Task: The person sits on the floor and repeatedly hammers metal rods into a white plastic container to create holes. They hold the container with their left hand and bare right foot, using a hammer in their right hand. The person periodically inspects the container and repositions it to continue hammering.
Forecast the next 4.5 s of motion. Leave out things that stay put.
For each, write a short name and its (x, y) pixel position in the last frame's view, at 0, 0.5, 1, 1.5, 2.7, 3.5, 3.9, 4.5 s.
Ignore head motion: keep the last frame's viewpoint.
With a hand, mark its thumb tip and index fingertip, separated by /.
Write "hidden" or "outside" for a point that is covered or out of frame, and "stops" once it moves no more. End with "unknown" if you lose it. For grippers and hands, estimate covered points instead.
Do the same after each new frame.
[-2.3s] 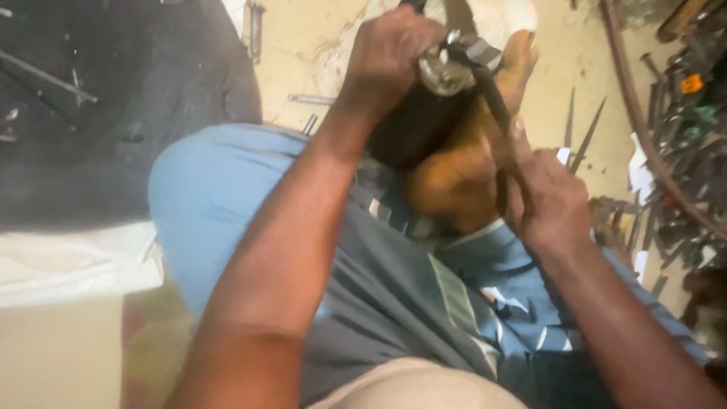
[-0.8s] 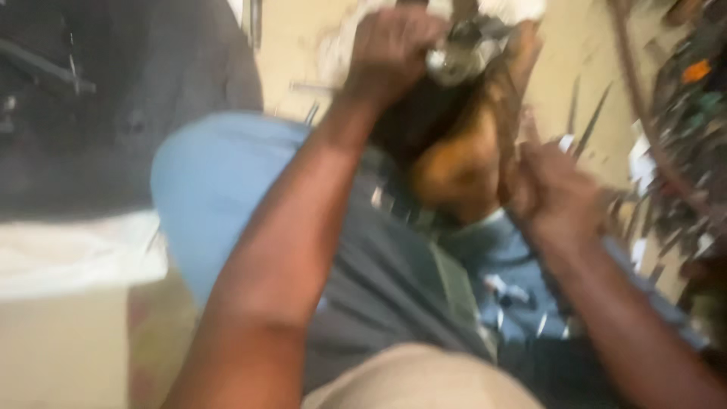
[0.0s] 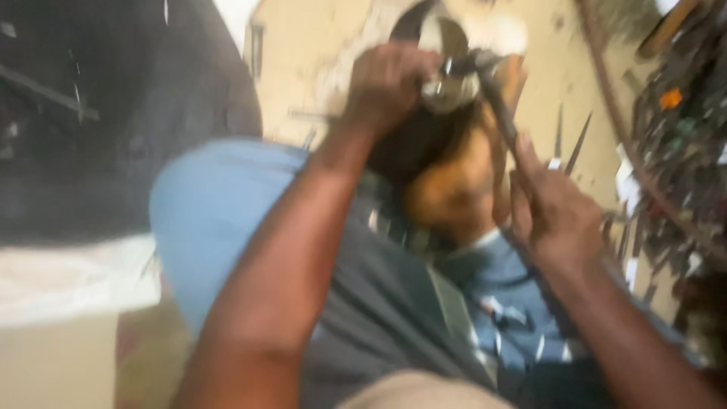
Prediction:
small metal hammer: (504, 119) (494, 120) (538, 125) (603, 190) (581, 184) (504, 95) (465, 97) (501, 68)
steel punch rod: (445, 68) (438, 78) (444, 49) hidden (326, 62) stops
left hand: (445, 54)/(438, 51) (437, 59)/(439, 55) (438, 41)/(436, 23) (305, 61)/(306, 63) (284, 31)/(288, 37) (426, 59)/(424, 42) (431, 59)/(423, 52) (423, 59)/(416, 39)
right hand: (531, 183)/(544, 125) (528, 181)/(536, 128) (535, 181)/(559, 137) (577, 241)/(603, 204) (551, 247)/(586, 211) (513, 177)/(529, 131) (494, 172)/(494, 125) (502, 165)/(502, 114)

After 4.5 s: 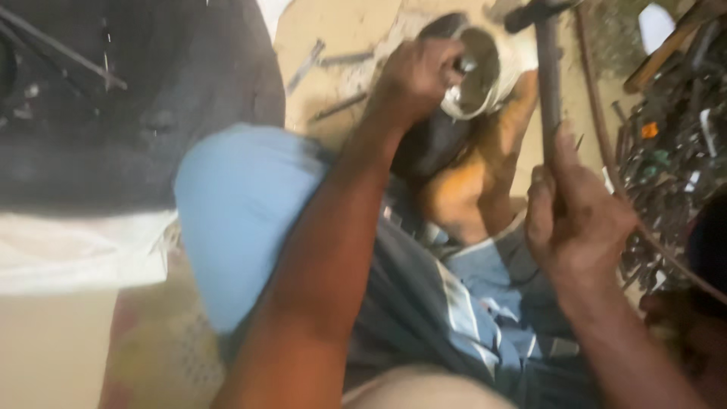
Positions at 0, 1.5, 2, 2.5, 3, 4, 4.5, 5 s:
small metal hammer: (550, 85) (520, 98) (515, 110) (563, 119) (526, 114) (588, 204) (457, 330) hidden
white embossed container: (483, 70) (483, 70) (483, 70) (483, 70) (483, 70) (483, 70) (509, 83) (521, 128)
thick dark steel punch rod: (463, 66) (469, 63) (459, 74) (471, 64) (464, 71) (384, 53) (381, 112) (381, 112)
left hand: (456, 67)/(454, 46) (454, 81)/(453, 70) (454, 71)/(459, 64) (464, 68)/(461, 50) (467, 74)/(466, 58) (386, 45)/(384, 32) (527, 143)/(556, 71) (533, 143)/(514, 108)
right hand: (537, 178)/(544, 128) (534, 174)/(541, 130) (534, 179)/(542, 137) (557, 199)/(577, 162) (547, 187)/(559, 143) (585, 289)/(602, 250) (487, 379)/(467, 347) (538, 377)/(562, 330)

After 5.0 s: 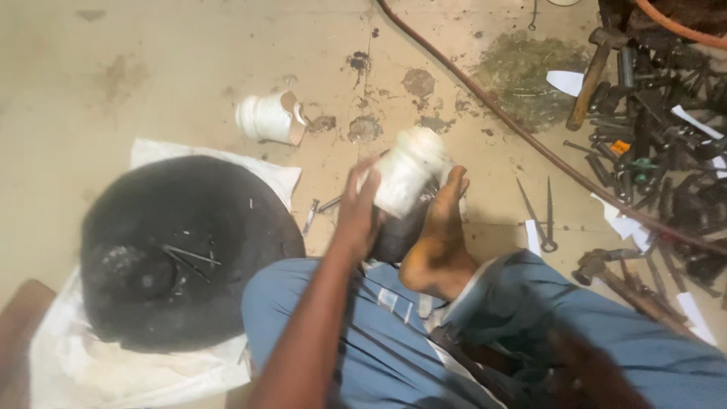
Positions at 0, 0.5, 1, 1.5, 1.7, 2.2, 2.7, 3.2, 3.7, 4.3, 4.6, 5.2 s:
white embossed container: (407, 173) (482, 311) (480, 317) (484, 338) (481, 352) (460, 332) (454, 292) (412, 172) (424, 172) (411, 168) (408, 164) (406, 164)
left hand: (372, 180)/(375, 167) (406, 331)/(476, 290) (483, 395)/(475, 292) outside/(489, 288) outside/(476, 290) (503, 406)/(458, 288) (427, 300)/(460, 266) (351, 168)/(344, 162) (394, 177)/(388, 166) (386, 172)/(373, 144) stops
right hand: (532, 356)/(544, 307) (534, 401)/(554, 245) (530, 366)/(521, 246) (517, 344)/(517, 275) (532, 407)/(518, 289) (509, 391)/(491, 274) (464, 334)/(439, 255) (424, 181)/(399, 143) (427, 172)/(396, 132) (429, 178)/(401, 144) (419, 187)/(377, 134) (416, 193)/(385, 142)

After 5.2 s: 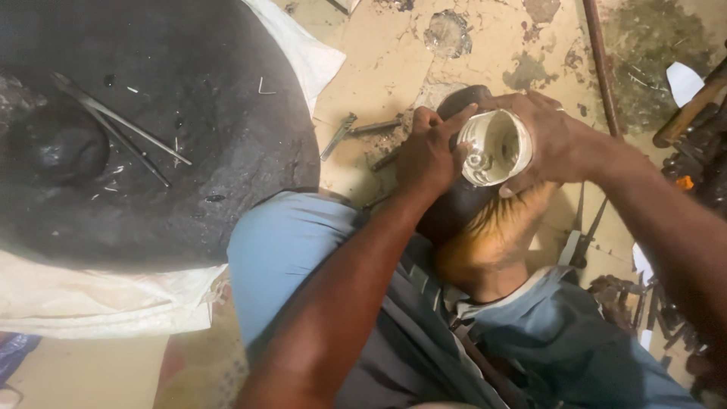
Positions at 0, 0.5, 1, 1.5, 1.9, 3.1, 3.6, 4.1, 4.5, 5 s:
small metal hammer: hidden hidden hidden hidden hidden (575, 202) (624, 184) (602, 180) (615, 179) (604, 168)
white embossed container: (496, 148) (496, 153) (515, 148) stops
shiny steel punch rod: (337, 136) (337, 136) (337, 136) (337, 136) hidden (496, 155) (503, 144) (501, 144) (498, 140) (500, 134)
left hand: (469, 147)/(471, 107) (471, 148)/(472, 111) (426, 96)/(431, 82) (344, 119)/(346, 122) (360, 134)/(361, 134) (501, 162)/(493, 150) (499, 156)/(486, 139) (482, 143)/(486, 130) (487, 145)/(489, 131) (485, 135)/(481, 121)
right hand: (502, 198)/(486, 107) (501, 205)/(487, 91) (568, 203)/(630, 117) (562, 372)/(558, 370) (583, 378)/(577, 359) (586, 251)/(602, 226) (600, 257)/(607, 231) (598, 249)/(619, 205) (593, 246)/(617, 204) (589, 239)/(608, 196)

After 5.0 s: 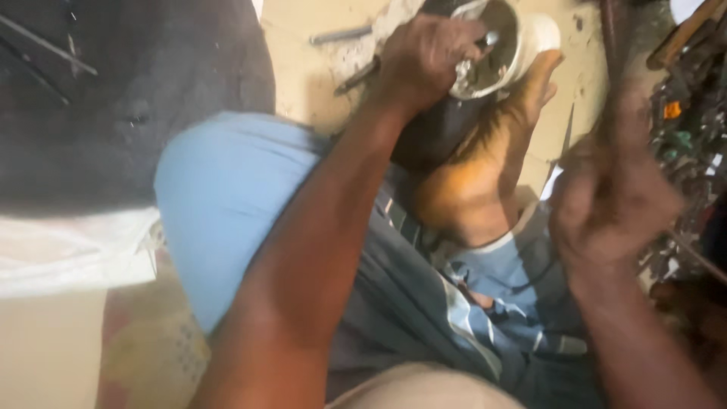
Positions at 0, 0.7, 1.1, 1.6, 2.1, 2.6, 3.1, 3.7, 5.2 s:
small metal hammer: (616, 57) (576, 104) (581, 80) (621, 94) (599, 91) (582, 90) (551, 122) (639, 136) (592, 116)
shiny steel punch rod: (486, 40) (462, 36) (481, 42) (480, 54) (484, 47) (496, 53) (496, 60) (488, 64) (478, 61)
left hand: (468, 41)/(466, 23) (467, 43)/(471, 20) (464, 51)/(466, 47) (473, 63)/(471, 46) (464, 53)/(467, 36) (469, 61)/(482, 37) (472, 55)/(494, 31) (470, 65)/(486, 58) (472, 67)/(486, 53)
right hand: (584, 147)/(617, 91) (570, 176)/(605, 130) (579, 159)/(604, 120) (552, 180)/(560, 156) (550, 172)/(590, 124) (570, 172)/(592, 121) (552, 177)/(581, 132) (566, 186)/(607, 145) (551, 191)/(562, 159)

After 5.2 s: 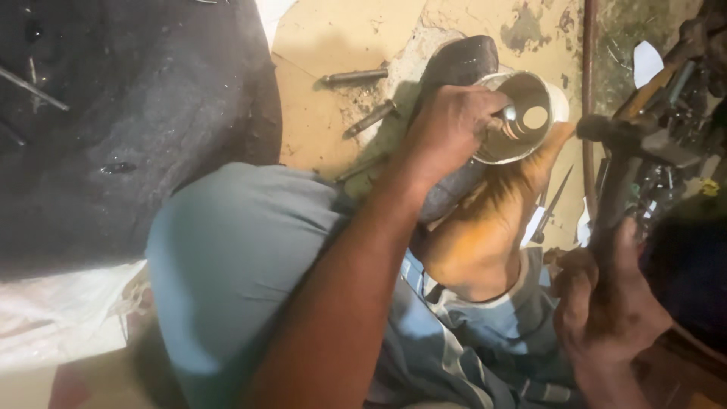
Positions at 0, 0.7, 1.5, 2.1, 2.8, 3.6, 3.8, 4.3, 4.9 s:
small metal hammer: (616, 187) (562, 188) (599, 192) (658, 238) (705, 81) (576, 119) (571, 127) (637, 79) (545, 137)
shiny steel punch rod: (505, 114) (505, 130) (511, 121) (477, 75) (496, 95) (483, 105) (493, 101) (496, 92) (482, 109)
left hand: (490, 112)/(508, 101) (476, 120)/(490, 122) (475, 109)/(495, 110) (491, 87)/(493, 71) (480, 114)/(491, 108) (485, 106)/(491, 99) (505, 111)/(501, 113) (476, 120)/(487, 82) (479, 118)/(481, 116)
right hand: (566, 256)/(580, 225) (537, 246)/(560, 212) (541, 249)/(553, 217) (615, 296)/(648, 255) (663, 234)/(696, 168) (614, 247)/(627, 179) (611, 230)/(627, 158) (584, 239)/(592, 205) (595, 231)/(607, 167)

